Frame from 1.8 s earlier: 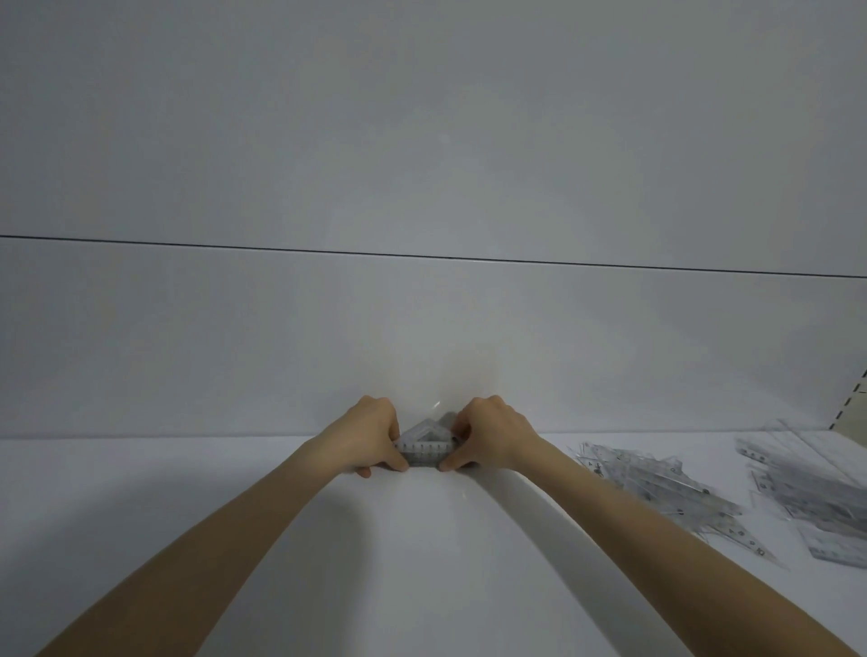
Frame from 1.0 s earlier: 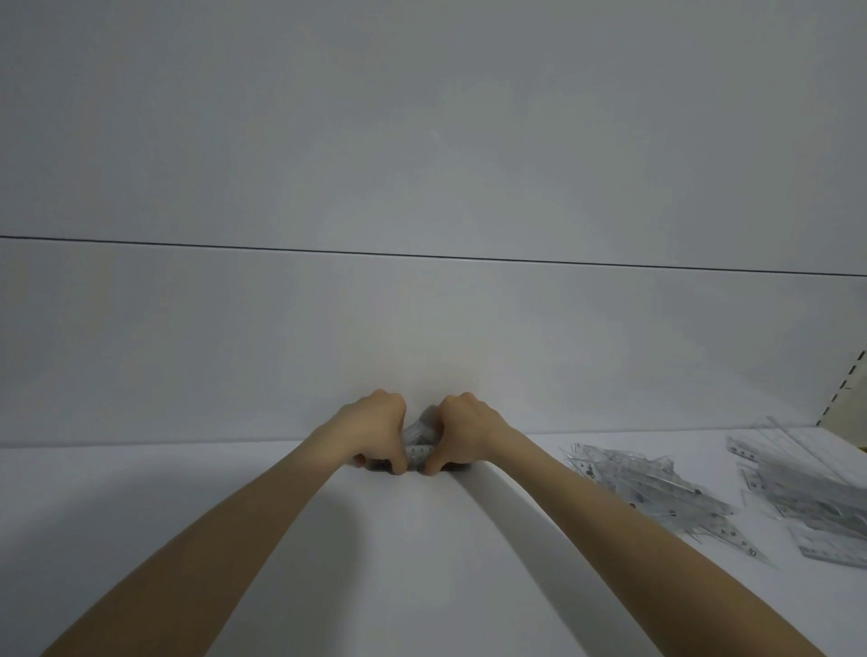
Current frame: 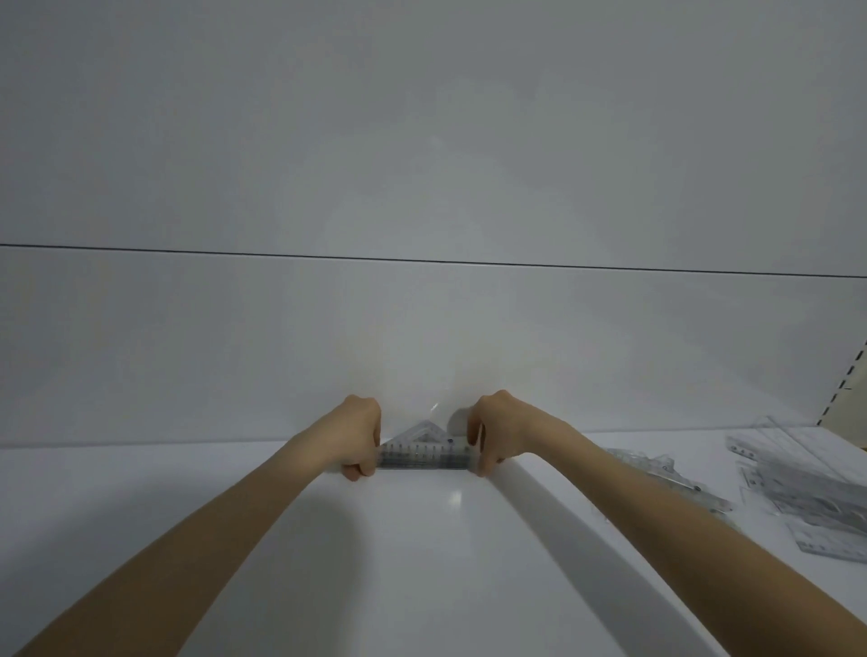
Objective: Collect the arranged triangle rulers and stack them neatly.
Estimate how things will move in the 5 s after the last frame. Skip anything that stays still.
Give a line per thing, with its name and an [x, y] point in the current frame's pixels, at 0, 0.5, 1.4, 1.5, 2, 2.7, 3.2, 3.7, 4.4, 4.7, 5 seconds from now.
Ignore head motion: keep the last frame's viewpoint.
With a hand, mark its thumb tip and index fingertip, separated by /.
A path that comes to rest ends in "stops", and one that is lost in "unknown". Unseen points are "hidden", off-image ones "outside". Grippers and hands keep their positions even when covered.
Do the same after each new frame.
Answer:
left hand: [364, 475]/[366, 464] [367, 471]/[361, 471] [378, 467]/[368, 464] [377, 466]/[368, 464] [380, 469]/[370, 462] [371, 470]/[363, 469] [388, 447]/[386, 431] [485, 483]/[482, 442] [665, 491]/[655, 450] [617, 483]/[611, 452] [611, 488]/[612, 464]
right hand: [481, 470]/[481, 454] [489, 463]/[486, 464] [465, 469]/[479, 465] [465, 467]/[477, 464] [471, 470]/[481, 462] [475, 466]/[485, 464] [467, 471]/[459, 417] [561, 488]/[539, 422] [728, 513]/[688, 461] [684, 501]/[654, 472] [691, 520]/[673, 485]

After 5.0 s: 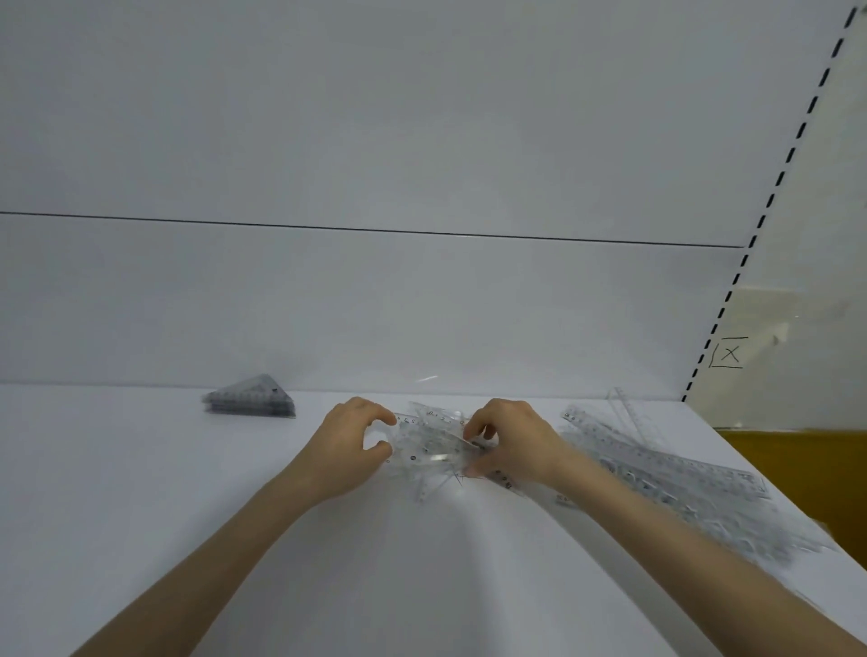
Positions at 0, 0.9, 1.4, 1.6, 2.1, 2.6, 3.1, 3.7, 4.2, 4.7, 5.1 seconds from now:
bunch of narrow clear triangle rulers: hidden [427, 437] [384, 404] [378, 414] [371, 413] [414, 414] [393, 425] [394, 389] [401, 407] [409, 414] [381, 408]
left hand: [384, 434]/[398, 414] [413, 462]/[424, 426] [370, 377]/[396, 384] [360, 374]/[390, 384] [350, 383]/[375, 406] [394, 372]/[433, 387] [407, 418]/[431, 412] [399, 380]/[426, 373] [408, 423]/[439, 411] [421, 399]/[442, 424] [372, 379]/[407, 414]
right hand: [464, 470]/[464, 439] [479, 444]/[487, 444] [459, 453]/[467, 420] [466, 459]/[476, 434] [497, 408]/[492, 409] [422, 411]/[423, 422] [441, 400]/[432, 399] [422, 415]/[406, 440] [437, 380]/[429, 372] [419, 377]/[409, 366] [451, 462]/[453, 432]

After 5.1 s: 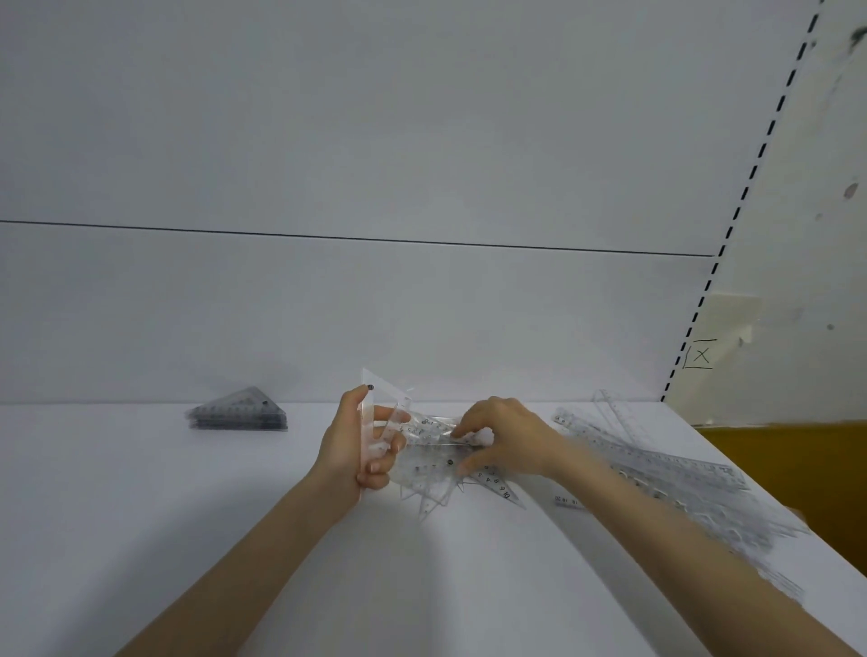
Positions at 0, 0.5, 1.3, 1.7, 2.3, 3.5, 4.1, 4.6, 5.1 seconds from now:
bunch of narrow clear triangle rulers: [382, 417] [357, 419] [396, 443] [377, 433] [368, 431] [365, 430] [368, 426] [375, 432] [367, 428]
clear triangle ruler: [447, 444] [447, 399] [396, 435] hidden hidden hidden hidden hidden hidden
clear triangle ruler: hidden hidden hidden hidden hidden [439, 442] [465, 407] [382, 437] hidden
left hand: [372, 388]/[408, 423] [347, 390]/[386, 419] [392, 407]/[428, 439] [368, 402]/[402, 434] [357, 401]/[395, 430] [349, 392]/[392, 421] [356, 394]/[394, 420] [358, 398]/[405, 424] [351, 399]/[392, 422]
right hand: [452, 469]/[451, 439] [487, 395]/[492, 398] [381, 384]/[384, 381] [424, 385]/[423, 389] [490, 439]/[498, 438] [443, 424]/[461, 438] [486, 421]/[489, 425] [396, 443]/[393, 450] [475, 445]/[485, 436]

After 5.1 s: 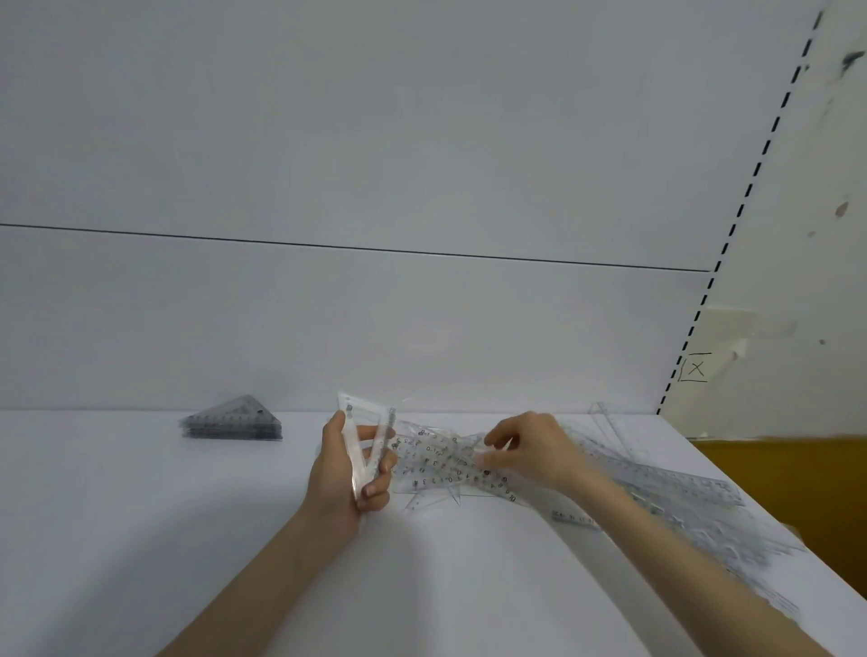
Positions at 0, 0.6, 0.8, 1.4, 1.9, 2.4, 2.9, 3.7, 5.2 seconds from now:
bunch of narrow clear triangle rulers: [364, 439] [370, 440] [376, 440] [393, 455] [375, 444] [378, 444] [367, 444] stops
clear triangle ruler: [454, 458] [453, 432] [433, 441] [395, 446] hidden hidden hidden hidden hidden
clear triangle ruler: hidden hidden hidden hidden [452, 458] [421, 422] [368, 442] hidden hidden
left hand: [348, 409]/[390, 434] [354, 409]/[391, 437] [362, 410]/[396, 440] [385, 420]/[414, 454] [362, 412]/[390, 441] [367, 414]/[397, 442] [356, 415]/[387, 442] [348, 413]/[383, 438] [391, 448]/[379, 447]
right hand: [473, 457]/[483, 448] [485, 404]/[481, 402] [465, 394]/[452, 410] [381, 400]/[389, 399] [472, 467]/[473, 451] [441, 429]/[437, 431] [376, 445]/[399, 454] [467, 440]/[465, 444] [482, 447]/[484, 454]

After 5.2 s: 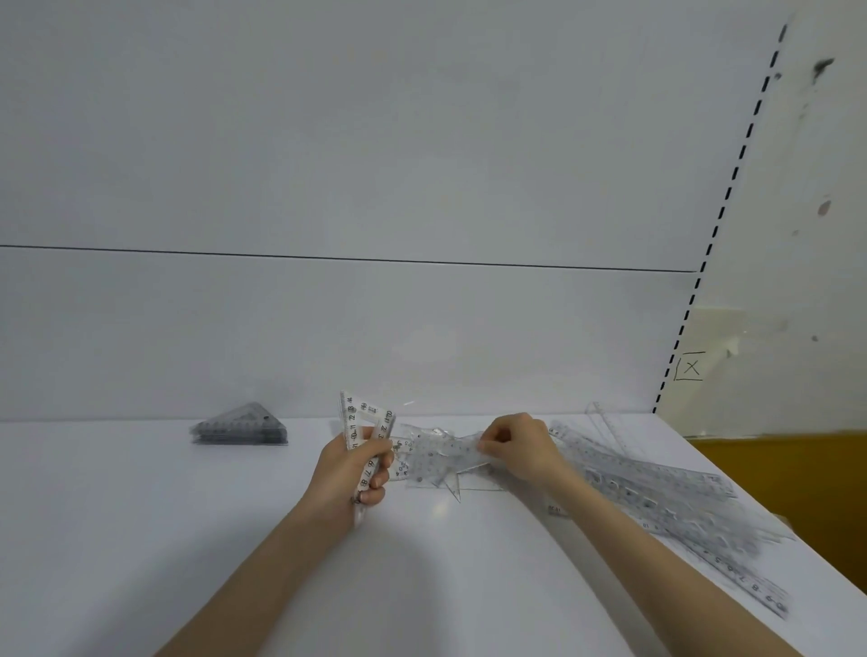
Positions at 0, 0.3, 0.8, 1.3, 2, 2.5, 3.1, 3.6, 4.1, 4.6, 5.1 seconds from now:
bunch of narrow clear triangle rulers: [366, 439] [373, 436] [388, 414] [397, 423] [384, 430] [404, 440] [393, 432] [384, 432] [404, 441] [407, 434] [379, 436]
clear triangle ruler: [447, 455] [444, 411] [393, 418] [400, 423] hidden hidden hidden hidden hidden hidden hidden
clear triangle ruler: hidden hidden hidden hidden [442, 456] [416, 439] [394, 430] hidden hidden hidden hidden
clear triangle ruler: hidden hidden hidden hidden hidden hidden hidden [442, 453] [415, 440] [411, 431] hidden
left hand: [391, 448]/[379, 447] [406, 436]/[390, 446] [421, 408]/[417, 422] [414, 414]/[421, 430] [400, 419]/[401, 437] [389, 410]/[429, 440] [378, 404]/[414, 437] [377, 406]/[396, 435] [381, 407]/[435, 444] [392, 405]/[426, 439] [364, 405]/[392, 430]
right hand: [479, 447]/[481, 453] [484, 418]/[486, 432] [411, 447]/[410, 469] [406, 448]/[425, 474] [464, 460]/[477, 445] [432, 447]/[432, 448] [463, 426]/[467, 430] [471, 452]/[470, 455] [431, 444]/[431, 452] [418, 444]/[434, 457] [458, 465]/[469, 457]

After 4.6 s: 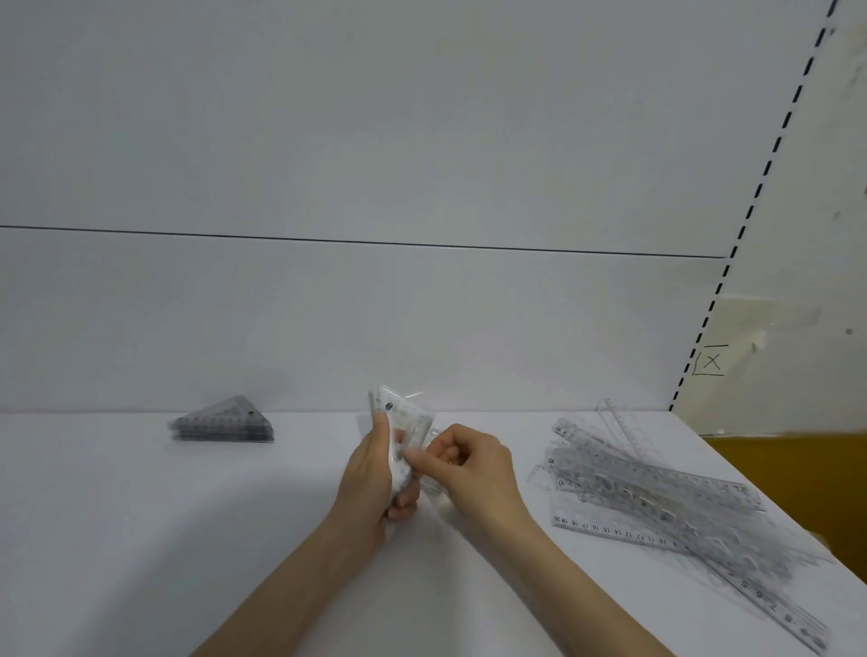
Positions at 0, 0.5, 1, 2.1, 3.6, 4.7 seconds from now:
bunch of narrow clear triangle rulers: [400, 436] [369, 438] [378, 438] [362, 430] [387, 429] [351, 432]
clear triangle ruler: hidden [437, 459] [415, 420] hidden hidden hidden
clear triangle ruler: hidden hidden hidden [431, 457] [391, 430] hidden
clear triangle ruler: hidden hidden hidden hidden [437, 441] [428, 458]
left hand: [383, 404]/[420, 442] [353, 404]/[383, 431] [364, 406]/[399, 430] [342, 402]/[382, 424] [397, 419]/[408, 433] [359, 405]/[372, 425]
right hand: [411, 448]/[429, 463] [456, 468]/[468, 459] [435, 448]/[430, 455] [448, 466]/[467, 461] [393, 459]/[410, 494] [449, 450]/[452, 449]

